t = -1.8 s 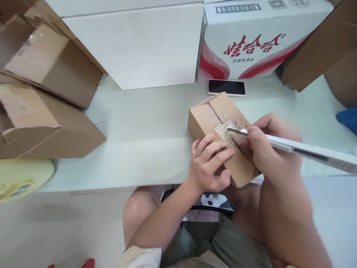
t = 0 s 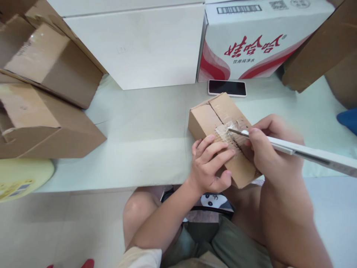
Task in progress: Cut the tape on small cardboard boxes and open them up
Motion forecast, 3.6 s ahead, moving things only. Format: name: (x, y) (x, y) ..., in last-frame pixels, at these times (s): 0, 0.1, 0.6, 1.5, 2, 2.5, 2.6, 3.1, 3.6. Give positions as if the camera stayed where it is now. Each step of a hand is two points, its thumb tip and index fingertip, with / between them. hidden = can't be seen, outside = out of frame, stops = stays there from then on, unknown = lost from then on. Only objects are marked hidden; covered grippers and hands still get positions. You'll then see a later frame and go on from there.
small taped cardboard box: (225, 138) (225, 138) (225, 138) (226, 139) (230, 138) (227, 137) (223, 136) (196, 129) (206, 122)
white utility knife: (297, 150) (297, 150) (299, 149) (305, 150) (338, 169) (260, 142) (258, 143) (249, 142) (247, 146)
left hand: (229, 173)/(234, 153) (229, 172)/(234, 153) (230, 172)/(235, 153) (228, 169)/(234, 153) (234, 164)/(231, 151) (215, 158)/(222, 149) (208, 154)/(216, 146) (167, 130)/(172, 132) (184, 135)/(184, 126)
right hand: (248, 131)/(252, 141) (248, 130)/(252, 140) (254, 130)/(257, 143) (257, 133)/(260, 143) (318, 139)/(327, 146) (241, 133)/(243, 132) (235, 136)/(238, 134) (230, 139)/(231, 137) (228, 141)/(241, 136)

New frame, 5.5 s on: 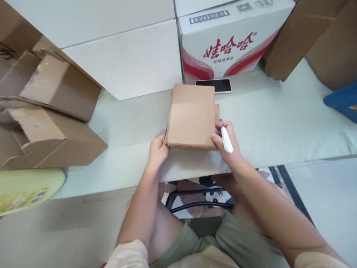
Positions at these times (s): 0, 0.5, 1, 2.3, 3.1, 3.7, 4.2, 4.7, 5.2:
small taped cardboard box: (192, 117) (194, 115) (162, 108) (188, 144) (193, 144) (191, 143) (192, 144) (184, 147) (187, 147)
white utility knife: (225, 138) (228, 137) (241, 142) (234, 171) (237, 175) (241, 171) (245, 168) (244, 172) (243, 178)
left hand: (170, 140)/(170, 144) (174, 134)/(172, 135) (131, 135)/(130, 129) (163, 155)/(159, 145) (175, 161)/(168, 146) (170, 153)/(167, 145) (166, 152)/(167, 147) (161, 155)/(155, 147) (160, 156)/(155, 145)
right hand: (209, 136)/(219, 128) (210, 137)/(219, 129) (224, 128)/(229, 129) (207, 170)/(213, 165) (213, 171)/(213, 172) (215, 164)/(209, 162) (220, 162)/(214, 161) unknown

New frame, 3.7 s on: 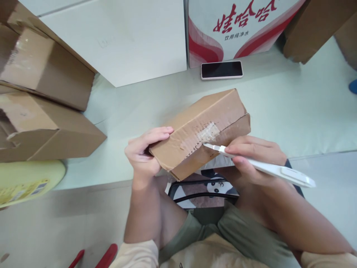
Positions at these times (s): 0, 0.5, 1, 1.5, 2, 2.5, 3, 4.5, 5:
small taped cardboard box: (200, 134) (200, 135) (191, 138) (194, 139) (194, 139) (190, 142) (191, 144) (190, 149) (190, 149)
white utility knife: (260, 166) (264, 162) (265, 168) (265, 175) (265, 171) (292, 153) (266, 143) (269, 173) (269, 175)
left hand: (175, 145)/(171, 136) (169, 144)/(172, 138) (164, 147)/(158, 139) (163, 148)/(158, 136) (162, 149)/(159, 140) (154, 147)/(153, 142) (157, 146)/(151, 140) (153, 152)/(153, 145) (155, 151)/(154, 145)

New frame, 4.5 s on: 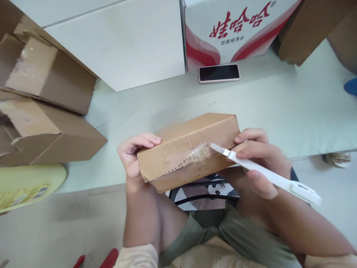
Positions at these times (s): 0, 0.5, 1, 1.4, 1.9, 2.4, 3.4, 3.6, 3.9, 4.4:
white utility knife: (266, 173) (265, 175) (260, 171) (262, 168) (263, 169) (260, 167) stops
right hand: (243, 172)/(234, 157) (239, 174)/(228, 165) (235, 167)/(228, 163) (238, 166)/(230, 161) (239, 167)/(230, 162) (235, 166)/(229, 160) (240, 164)/(230, 158) (238, 165)/(229, 160) (236, 165)/(230, 159) (236, 163)/(228, 157)

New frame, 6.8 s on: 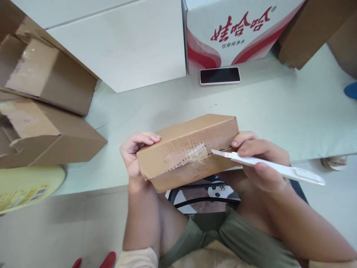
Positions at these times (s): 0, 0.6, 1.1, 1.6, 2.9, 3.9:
small taped cardboard box: (189, 152) (187, 148) (185, 151) (190, 147) (192, 144) (195, 142)
white utility knife: (268, 167) (270, 148) (261, 153) (282, 187) (266, 185) (258, 181)
left hand: (152, 153)/(153, 145) (142, 145)/(141, 141) (139, 148)/(141, 142) (149, 147)/(147, 143) (151, 146)/(150, 143) (158, 147)/(154, 143)
right hand: (252, 163)/(239, 157) (247, 136)/(253, 135) (235, 150)/(241, 155) (252, 179)/(240, 167) (226, 173)/(232, 172) (218, 167)/(221, 168)

